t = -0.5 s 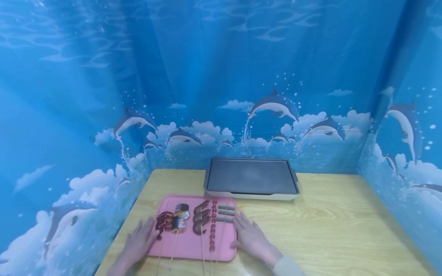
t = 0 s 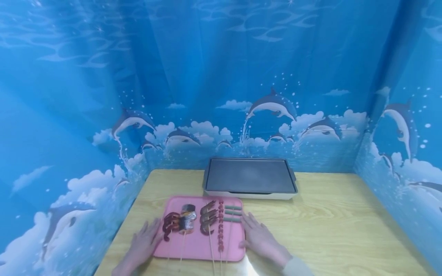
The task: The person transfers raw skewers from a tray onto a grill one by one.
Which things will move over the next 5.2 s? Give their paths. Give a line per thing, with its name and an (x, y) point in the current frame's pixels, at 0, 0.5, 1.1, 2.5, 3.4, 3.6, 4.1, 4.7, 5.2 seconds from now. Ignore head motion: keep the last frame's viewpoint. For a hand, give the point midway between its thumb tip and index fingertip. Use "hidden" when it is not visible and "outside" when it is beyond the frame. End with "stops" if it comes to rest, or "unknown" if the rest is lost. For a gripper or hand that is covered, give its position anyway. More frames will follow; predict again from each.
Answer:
pink plastic tray: (200, 228) (211, 228) (224, 229) (252, 230) stops
dark red octopus skewer: (171, 224) (180, 224) (193, 225) (219, 224) (219, 224) (220, 224) (219, 224) (215, 212) (214, 183)
silver fish chunk skewer: (187, 219) (196, 219) (208, 220) (235, 220) stops
grey shrimp skewer: (208, 218) (217, 218) (230, 218) (257, 219) stops
red meat cube skewer: (220, 226) (230, 226) (243, 226) (271, 227) stops
green vegetable skewer: (233, 214) (242, 214) (254, 215) (281, 216) stops
left hand: (160, 226) (168, 229) (181, 230) (208, 228) (223, 247) (226, 248) (227, 248) (221, 238) (215, 204)
right hand: (238, 229) (249, 230) (262, 230) (291, 233) stops

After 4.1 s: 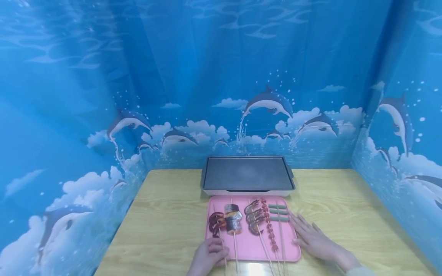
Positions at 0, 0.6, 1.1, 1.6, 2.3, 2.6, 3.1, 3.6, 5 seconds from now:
dark red octopus skewer: (217, 223) (212, 211) (211, 182) (213, 171) stops
left hand: (225, 247) (219, 237) (213, 203) (215, 188) (212, 189) (210, 187) (210, 194) (227, 233) (233, 248)

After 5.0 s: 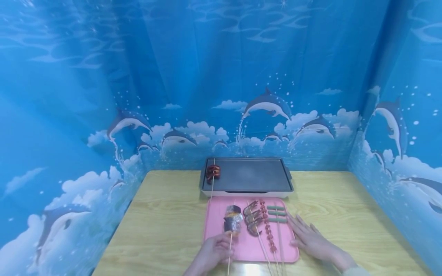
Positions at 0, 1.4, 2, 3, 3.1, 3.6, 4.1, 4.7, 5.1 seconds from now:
silver fish chunk skewer: (233, 219) (231, 173) stops
left hand: (233, 249) (232, 190) (231, 189) (231, 185) (234, 187) (251, 221) (262, 248) stops

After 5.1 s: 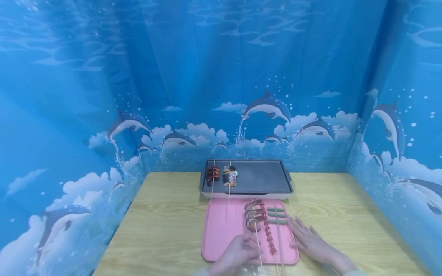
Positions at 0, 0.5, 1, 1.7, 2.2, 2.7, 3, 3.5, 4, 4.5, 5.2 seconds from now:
grey shrimp skewer: (255, 215) (252, 195) (250, 173) stops
left hand: (260, 249) (255, 225) (253, 198) (251, 190) (247, 193) (241, 189) (232, 182) (206, 185) (202, 205) (208, 216) unknown

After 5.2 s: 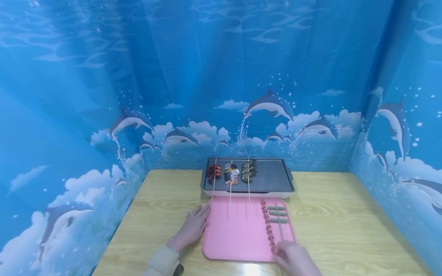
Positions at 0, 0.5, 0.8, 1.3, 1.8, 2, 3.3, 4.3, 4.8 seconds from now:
red meat cube skewer: (268, 225) (269, 225) (270, 225) (269, 226) (275, 219) (276, 209) (263, 175) stops
right hand: (273, 258) (278, 255) (281, 253) (286, 255) (296, 252) (293, 241) (267, 193) (284, 213) (287, 239)

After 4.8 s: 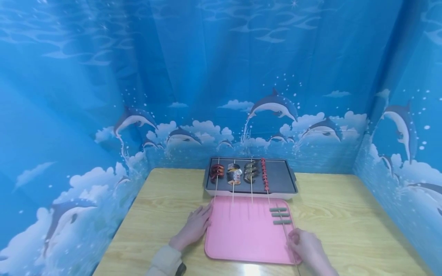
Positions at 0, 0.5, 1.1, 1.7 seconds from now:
green vegetable skewer: (280, 215) (282, 212) (289, 186) (280, 164)
right hand: (289, 240) (291, 242) (296, 214) (282, 186)

